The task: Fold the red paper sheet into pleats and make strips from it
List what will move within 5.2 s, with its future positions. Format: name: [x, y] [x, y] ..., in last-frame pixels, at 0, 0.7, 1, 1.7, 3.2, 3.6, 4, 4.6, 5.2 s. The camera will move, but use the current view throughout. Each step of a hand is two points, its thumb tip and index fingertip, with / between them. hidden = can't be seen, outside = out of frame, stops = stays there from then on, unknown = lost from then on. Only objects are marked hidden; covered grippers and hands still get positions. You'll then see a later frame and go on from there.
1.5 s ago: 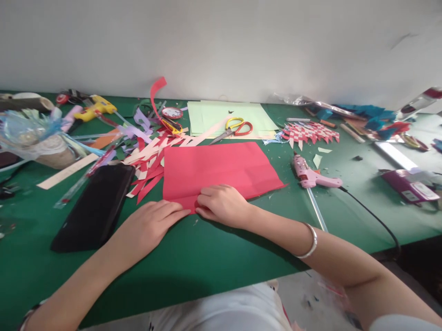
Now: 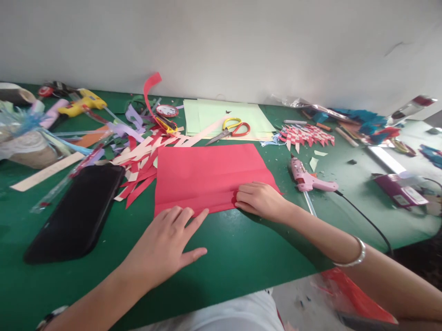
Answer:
red paper sheet: [212, 177] [210, 179] [210, 179] [210, 179] [210, 180] [207, 180] [201, 181] stops
left hand: [201, 244]/[202, 211] [206, 251]/[204, 209] [207, 251]/[204, 209] [216, 248]/[218, 207] [231, 241]/[224, 203] [229, 231]/[235, 202] [220, 240]/[230, 206] stops
right hand: [230, 201]/[234, 203] [243, 196]/[248, 200] [243, 194]/[249, 198] [245, 194]/[250, 198] [258, 191]/[263, 195] [255, 194]/[257, 200] [258, 196]/[261, 201] stops

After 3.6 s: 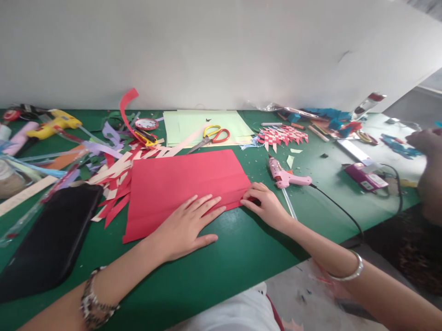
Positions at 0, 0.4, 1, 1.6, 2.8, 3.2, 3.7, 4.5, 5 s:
left hand: [212, 237]/[218, 207] [204, 247]/[213, 212] [204, 249]/[212, 212] [203, 247]/[212, 210] [204, 247]/[210, 210] [195, 247]/[206, 211] [185, 258]/[200, 219] [192, 231]/[196, 210] [191, 213]/[184, 221]
right hand: [236, 197]/[238, 202] [238, 199]/[242, 203] [238, 196]/[246, 202] [238, 195]/[244, 201] [224, 217]/[219, 196] [210, 243]/[210, 203] [210, 245]/[203, 213] [213, 212]/[210, 205] [208, 209]/[212, 212]

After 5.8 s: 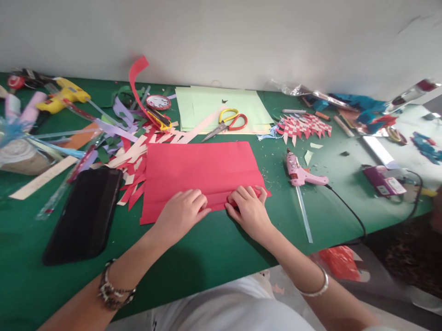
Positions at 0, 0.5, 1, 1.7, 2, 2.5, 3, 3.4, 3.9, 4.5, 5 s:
red paper sheet: [202, 177] [202, 177] [204, 178] [203, 178] [202, 179] [203, 177] [205, 174] [205, 173] [200, 177] [186, 182] [185, 185]
left hand: [202, 205]/[194, 208] [177, 211]/[167, 213] [172, 212]/[165, 212] [152, 214]/[161, 209] [132, 222]/[154, 207] [166, 226]/[174, 211] [187, 207]/[182, 212] [190, 204]/[183, 211] [177, 201]/[173, 206] [148, 202]/[149, 205] [186, 200]/[186, 202]
right hand: [222, 199]/[226, 202] [222, 199]/[225, 202] [189, 211]/[197, 206] [236, 194]/[240, 189] [236, 194]/[239, 189] [238, 193]/[238, 189] [203, 205]/[204, 206] [197, 204]/[198, 205] [237, 188]/[237, 196] [291, 166]/[285, 175] [210, 199]/[218, 201]

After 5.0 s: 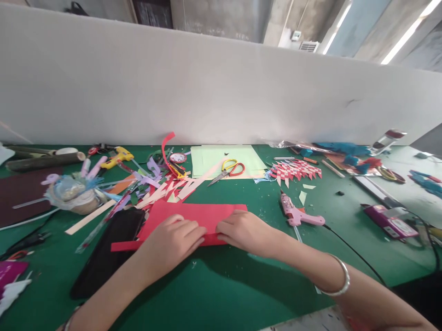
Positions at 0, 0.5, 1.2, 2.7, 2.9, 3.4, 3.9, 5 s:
red paper sheet: [195, 221] [201, 223] [219, 221] [198, 235] [190, 233] [204, 217] [204, 229] [180, 249]
left hand: [195, 231]/[194, 235] [185, 217]/[183, 228] [113, 205]/[115, 211] [165, 227]/[159, 235] [165, 223]/[156, 232] [198, 213]/[187, 215] [211, 211]/[198, 224] [202, 211]/[195, 227]
right hand: [213, 234]/[220, 236] [217, 221]/[223, 227] [242, 212]/[246, 219] [244, 211]/[259, 217] [247, 208]/[257, 214] [230, 206]/[238, 207] [229, 206]/[233, 215] [219, 219]/[236, 230]

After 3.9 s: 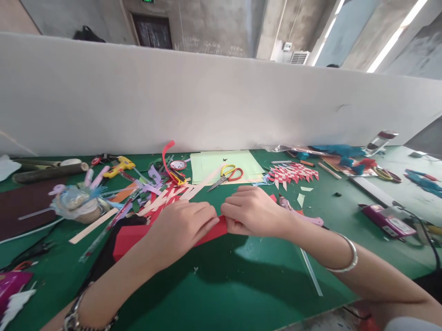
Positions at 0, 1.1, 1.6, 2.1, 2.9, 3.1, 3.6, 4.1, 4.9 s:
red paper sheet: [204, 232] [181, 250] [203, 231] [214, 215] [210, 222] [201, 230] [192, 228] [204, 219] [216, 217]
left hand: [209, 214]/[198, 227] [201, 214]/[195, 230] [159, 215]/[150, 230] [89, 202]/[89, 212] [202, 206]/[188, 219] [178, 211]/[163, 227] [163, 205]/[142, 222] [188, 207]/[181, 219] unknown
right hand: [227, 208]/[230, 218] [217, 221]/[233, 231] [240, 206]/[253, 214] [253, 185]/[261, 196] [219, 194]/[223, 206] [250, 189]/[253, 200] [280, 166]/[286, 180] [221, 203]/[224, 207] [261, 186]/[261, 195]

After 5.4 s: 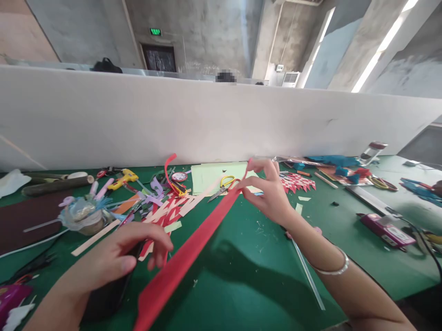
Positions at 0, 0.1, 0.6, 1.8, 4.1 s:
red paper sheet: [193, 250] [208, 244] [220, 241] [182, 230] [193, 250]
left hand: [136, 244]/[161, 243] [168, 232]/[179, 234] [178, 169]/[181, 170] [162, 179]/[161, 187] [163, 166]/[156, 156]
right hand: [238, 184]/[232, 189] [230, 184]/[221, 191] [206, 193]/[203, 200] [190, 180]/[190, 184] [184, 199]/[188, 208]

